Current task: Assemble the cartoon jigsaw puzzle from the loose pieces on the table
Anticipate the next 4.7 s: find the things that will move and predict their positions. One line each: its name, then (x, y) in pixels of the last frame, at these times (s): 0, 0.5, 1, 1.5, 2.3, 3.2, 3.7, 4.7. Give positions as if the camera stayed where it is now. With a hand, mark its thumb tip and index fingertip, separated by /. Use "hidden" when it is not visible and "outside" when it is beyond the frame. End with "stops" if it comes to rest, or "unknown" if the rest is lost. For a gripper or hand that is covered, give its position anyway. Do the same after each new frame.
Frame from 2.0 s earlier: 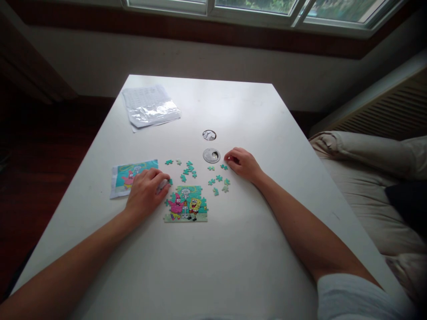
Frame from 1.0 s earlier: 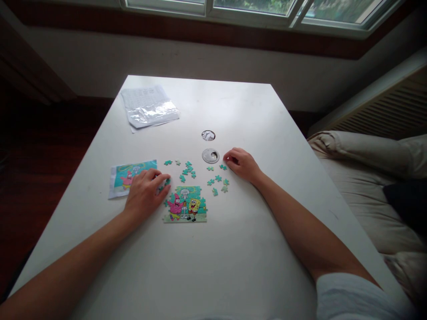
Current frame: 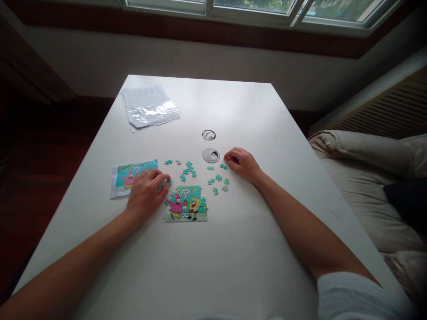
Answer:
partly assembled cartoon puzzle: (186, 204) (186, 204) (188, 205) (188, 205) (181, 199) (175, 198) stops
teal puzzle piece: (189, 164) (189, 164) (189, 164) (190, 165) (191, 164) (185, 183) stops
left hand: (167, 184)/(169, 180) (181, 205)/(188, 199) (189, 227)/(201, 209) (191, 227)/(199, 209) (184, 219)/(192, 202) (180, 215)/(186, 202) stops
right hand: (230, 162)/(226, 162) (211, 169)/(205, 170) (194, 164)/(187, 164) (194, 165)/(190, 165) (196, 166)/(196, 165) (193, 186)/(187, 187) (192, 188)/(189, 189) (188, 189)/(191, 185)

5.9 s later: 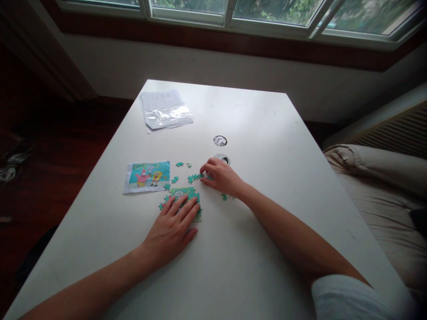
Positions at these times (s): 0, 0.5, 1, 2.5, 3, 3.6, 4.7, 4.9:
partly assembled cartoon puzzle: (184, 204) (184, 204) (184, 203) (184, 204) (190, 212) (196, 213) stops
left hand: (196, 226)/(201, 206) (197, 227)/(201, 206) (196, 225)/(201, 206) (195, 225)/(202, 209) (199, 234)/(208, 219) (205, 239)/(215, 221) (202, 239)/(213, 222) (202, 238)/(213, 222)
right hand: (202, 179)/(201, 174) (204, 179)/(202, 176) (201, 186)/(197, 184) (221, 154)/(219, 154) (238, 163)/(236, 164) (221, 198)/(227, 182) (225, 168)/(225, 169) (225, 168)/(224, 170)

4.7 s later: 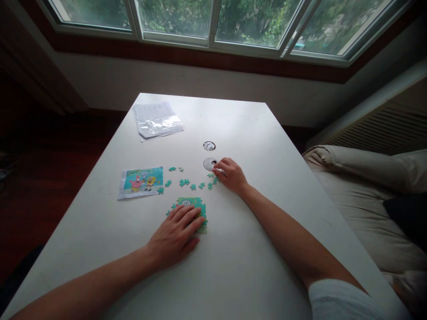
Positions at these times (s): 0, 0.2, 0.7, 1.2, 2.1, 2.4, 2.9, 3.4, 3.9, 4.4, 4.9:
teal puzzle piece: (193, 187) (193, 187) (193, 187) (193, 187) (197, 191) (197, 191) (198, 190) (208, 173) (200, 174) stops
left hand: (196, 237)/(205, 220) (195, 236)/(205, 220) (194, 237)/(205, 221) (196, 235)/(205, 220) (191, 229)/(200, 213) (191, 229)/(199, 213) (191, 230)/(199, 214) (191, 230)/(200, 214) stops
right hand: (214, 170)/(214, 171) (214, 170)/(214, 172) (213, 173)/(212, 174) (195, 191)/(193, 186) (199, 190)/(197, 190) (201, 189)/(196, 190) (202, 188)/(196, 190) (212, 174)/(208, 173) (213, 174)/(207, 172) (223, 167)/(217, 166) (222, 168)/(218, 167)

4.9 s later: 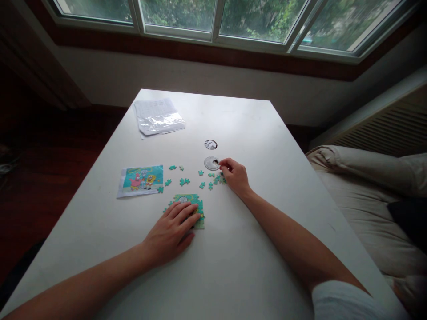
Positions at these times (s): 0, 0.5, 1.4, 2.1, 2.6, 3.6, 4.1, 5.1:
right hand: (224, 167)/(219, 166) (228, 163)/(223, 161) (225, 185)/(225, 184) (229, 179)/(226, 179) (231, 169)/(227, 168) (227, 170)/(223, 168) stops

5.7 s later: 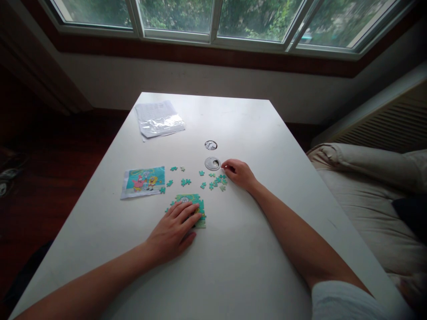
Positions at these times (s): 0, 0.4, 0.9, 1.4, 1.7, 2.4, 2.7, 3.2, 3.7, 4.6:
right hand: (227, 170)/(222, 169) (226, 169)/(222, 169) (226, 169)/(222, 169) (226, 169)/(222, 169) (223, 170)/(220, 171) (210, 181)/(201, 183) (205, 187)/(203, 186) (213, 177)/(209, 178) (215, 174)/(212, 175) (217, 171)/(214, 172)

